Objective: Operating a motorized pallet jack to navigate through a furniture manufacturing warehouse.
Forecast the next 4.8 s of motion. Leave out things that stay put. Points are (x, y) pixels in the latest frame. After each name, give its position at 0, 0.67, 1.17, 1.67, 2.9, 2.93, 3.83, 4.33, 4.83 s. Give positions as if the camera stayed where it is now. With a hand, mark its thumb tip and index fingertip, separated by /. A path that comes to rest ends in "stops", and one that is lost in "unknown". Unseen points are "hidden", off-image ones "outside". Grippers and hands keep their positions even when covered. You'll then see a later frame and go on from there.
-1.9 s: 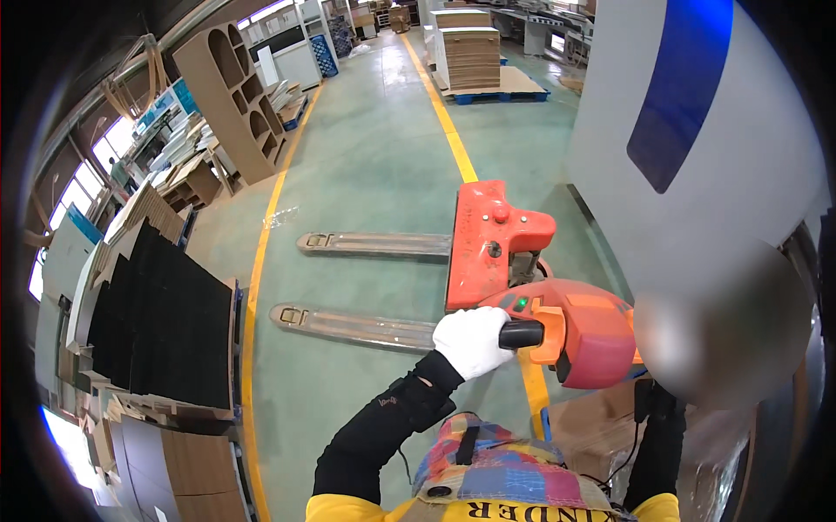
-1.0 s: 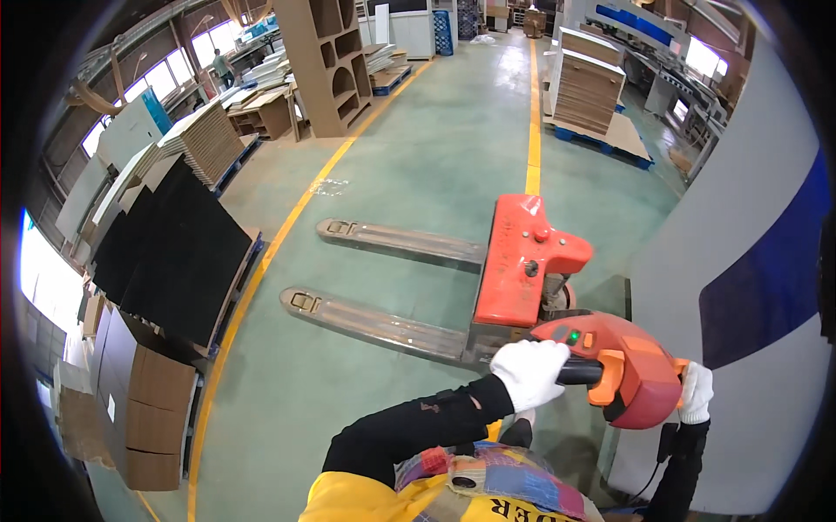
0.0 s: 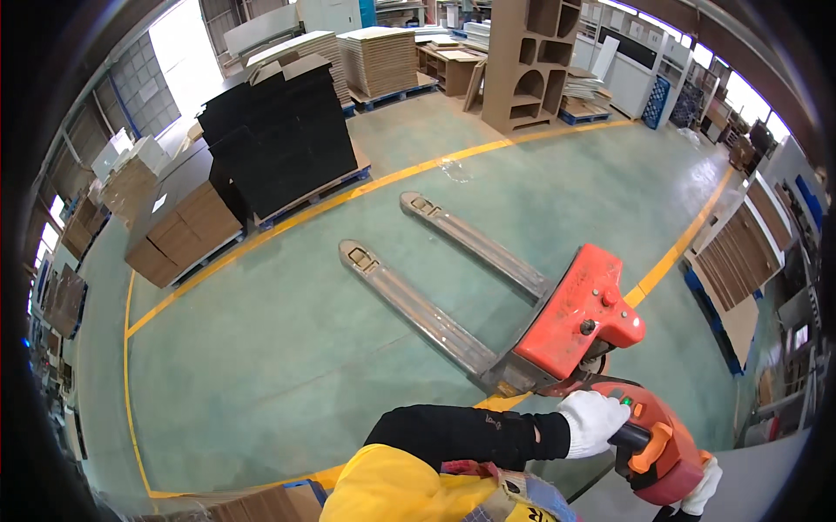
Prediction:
red motorized pallet jack: (581, 339) (642, 286) (669, 245) (691, 220) (691, 160) (690, 159) (657, 129) (642, 122) (632, 124)
left hand: (606, 440)/(609, 420) (705, 347)/(700, 333) (751, 293)/(736, 287) (756, 244)/(741, 243) (709, 174)/(700, 181) (707, 171)/(698, 179) (669, 138)/(665, 150) (662, 140)/(658, 155) (671, 163)/(673, 179)
right hand: (707, 461)/(695, 459) (762, 326)/(753, 333) (764, 245)/(759, 252) (740, 185)/(736, 192) (679, 121)/(673, 130) (677, 119)/(671, 128) (630, 100)/(625, 105) (621, 102)/(615, 108) (632, 112)/(623, 120)

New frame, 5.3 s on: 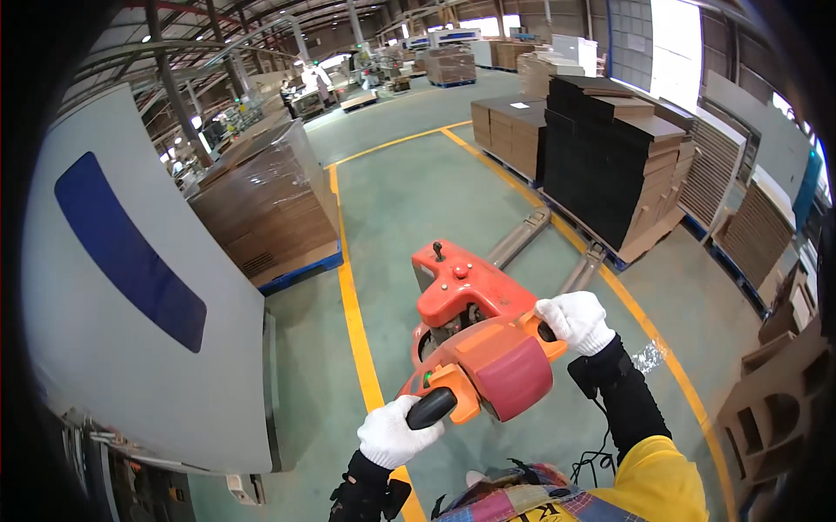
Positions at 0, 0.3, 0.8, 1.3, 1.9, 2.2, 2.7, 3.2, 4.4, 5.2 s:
red motorized pallet jack: (464, 313) (424, 283) (397, 233) (363, 200) (351, 177) (354, 167) (364, 156) (371, 146) (416, 150) (478, 143)
left hand: (441, 425)/(423, 403) (380, 387)/(368, 366) (325, 319)/(322, 302) (308, 260)/(314, 249) (308, 214)/(315, 204) (309, 209)/(317, 201) (321, 187)/(330, 181) (343, 166)/(350, 161) (380, 178)/(385, 175) (416, 186)/(424, 185)
right hand: (538, 305)/(545, 323) (478, 286)/(490, 306) (405, 247)/(418, 263) (368, 209)/(378, 228) (343, 182)/(351, 197) (346, 178)/(352, 195) (342, 169)/(344, 184) (344, 161)/(343, 173) (385, 178)/(386, 191) (443, 185)/(447, 194)

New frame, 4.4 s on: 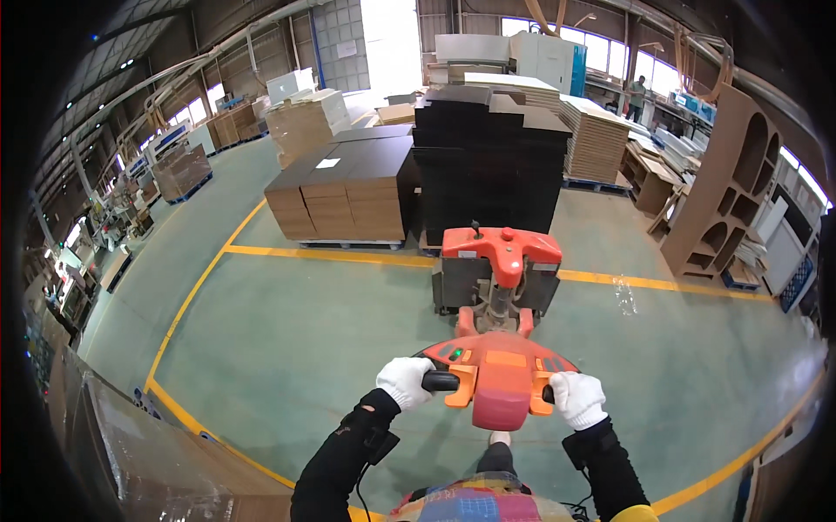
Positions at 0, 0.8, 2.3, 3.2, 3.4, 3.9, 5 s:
red motorized pallet jack: (499, 294) (530, 228) (512, 208) (507, 207) (508, 206) (507, 206) (518, 206)
pallet stacked with black boards: (490, 167) (490, 167) (490, 167) (502, 131) (503, 131) (501, 130) (512, 130)
left hand: (431, 391)/(431, 378) (506, 348)/(502, 337) (476, 304)/(479, 295) (475, 301)/(479, 292) (467, 298)/(471, 290) (467, 294)/(470, 287) (463, 296)/(458, 288)
right hand: (551, 379)/(553, 392) (593, 313)/(589, 319) (568, 266)/(562, 267) (558, 266)/(553, 277) (552, 268)/(547, 277) (551, 267)/(546, 275) (546, 292)/(549, 284)

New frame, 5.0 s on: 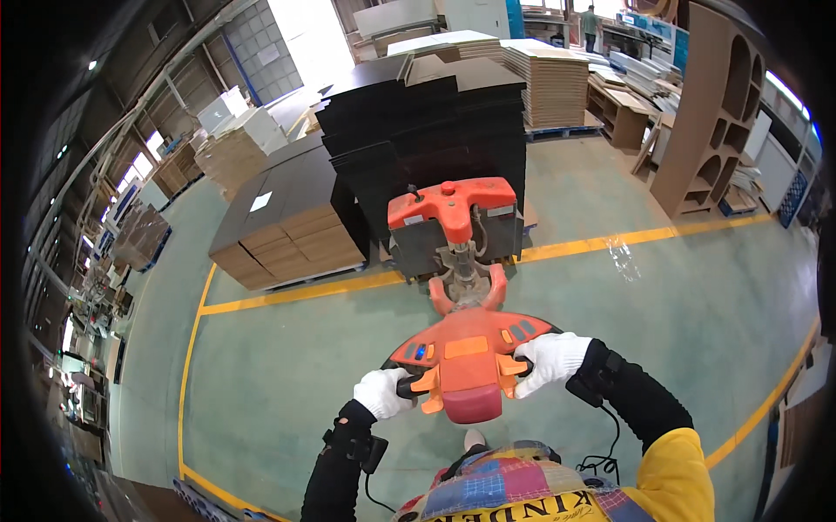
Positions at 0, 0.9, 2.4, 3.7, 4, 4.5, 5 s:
red motorized pallet jack: (460, 254) (499, 251) (422, 296) (416, 293) (411, 313) (404, 298) (389, 275)
pallet stacked with black boards: (425, 137) (469, 135) (385, 167) (375, 167) (369, 186) (356, 180) (338, 162)
left hand: (415, 399)/(407, 384) (410, 390)/(403, 371) (409, 403)/(404, 390) (415, 405)/(407, 395) (418, 401)/(411, 393) (420, 402)/(411, 393) (412, 415)/(411, 401)
right hand: (516, 399)/(522, 363) (512, 398)/(515, 370) (512, 409)/(518, 372) (520, 406)/(524, 372) (524, 405)/(527, 373) (535, 403)/(534, 375) (522, 411)/(524, 387)

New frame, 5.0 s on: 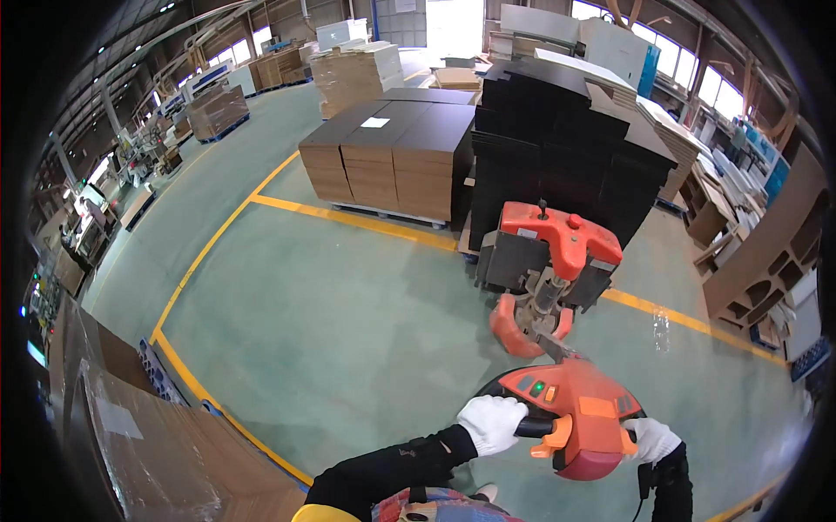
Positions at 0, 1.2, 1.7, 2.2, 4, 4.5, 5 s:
red motorized pallet jack: (551, 284) (555, 293) (547, 296) (530, 260) (507, 201) (524, 190) (510, 182)
pallet stacked with black boards: (568, 150) (575, 154) (563, 155) (533, 129) (513, 108) (532, 103) (526, 102)
left hand: (513, 433)/(516, 418) (509, 430)/(514, 414) (508, 433)/(514, 415) (505, 397)/(506, 380) (462, 265)/(471, 259) (456, 246)/(473, 239) (451, 219)/(467, 216)
right hand: (613, 460)/(616, 440) (609, 463)/(618, 438) (612, 463)/(621, 438) (621, 442)/(626, 426) (585, 357)/(593, 345) (559, 326)/(581, 318) (553, 303)/(574, 301)

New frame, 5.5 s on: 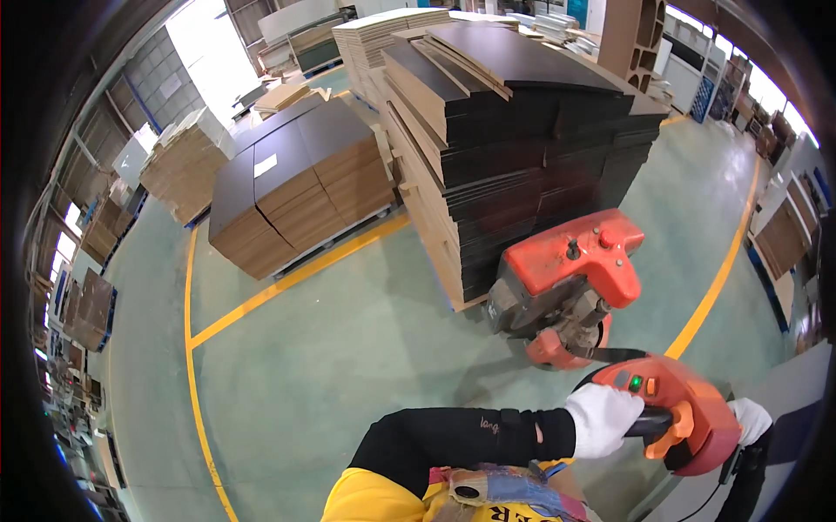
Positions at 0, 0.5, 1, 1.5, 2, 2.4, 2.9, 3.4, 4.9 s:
red motorized pallet jack: (579, 303) (626, 332) (553, 309) (551, 306) (561, 309) (543, 297) (534, 299) (518, 308) (472, 342)
pallet stacked with black boards: (509, 157) (596, 205) (504, 156) (502, 152) (508, 159) (498, 142) (494, 142) (476, 145) (454, 158)
left hand: (617, 429)/(621, 414) (591, 419)/(606, 396) (569, 435)/(579, 417) (554, 433)/(566, 413) (541, 432)/(556, 412) (528, 425)/(542, 410) (508, 421)/(525, 406) (475, 423)/(491, 411) (396, 417)/(415, 408)
right hand: (704, 456)/(705, 434) (694, 456)/(693, 435) (672, 478)/(677, 458) (661, 486)/(667, 469) (648, 498)/(656, 481) (628, 510)/(637, 493) (604, 520)/(614, 503) outside/(563, 516) outside

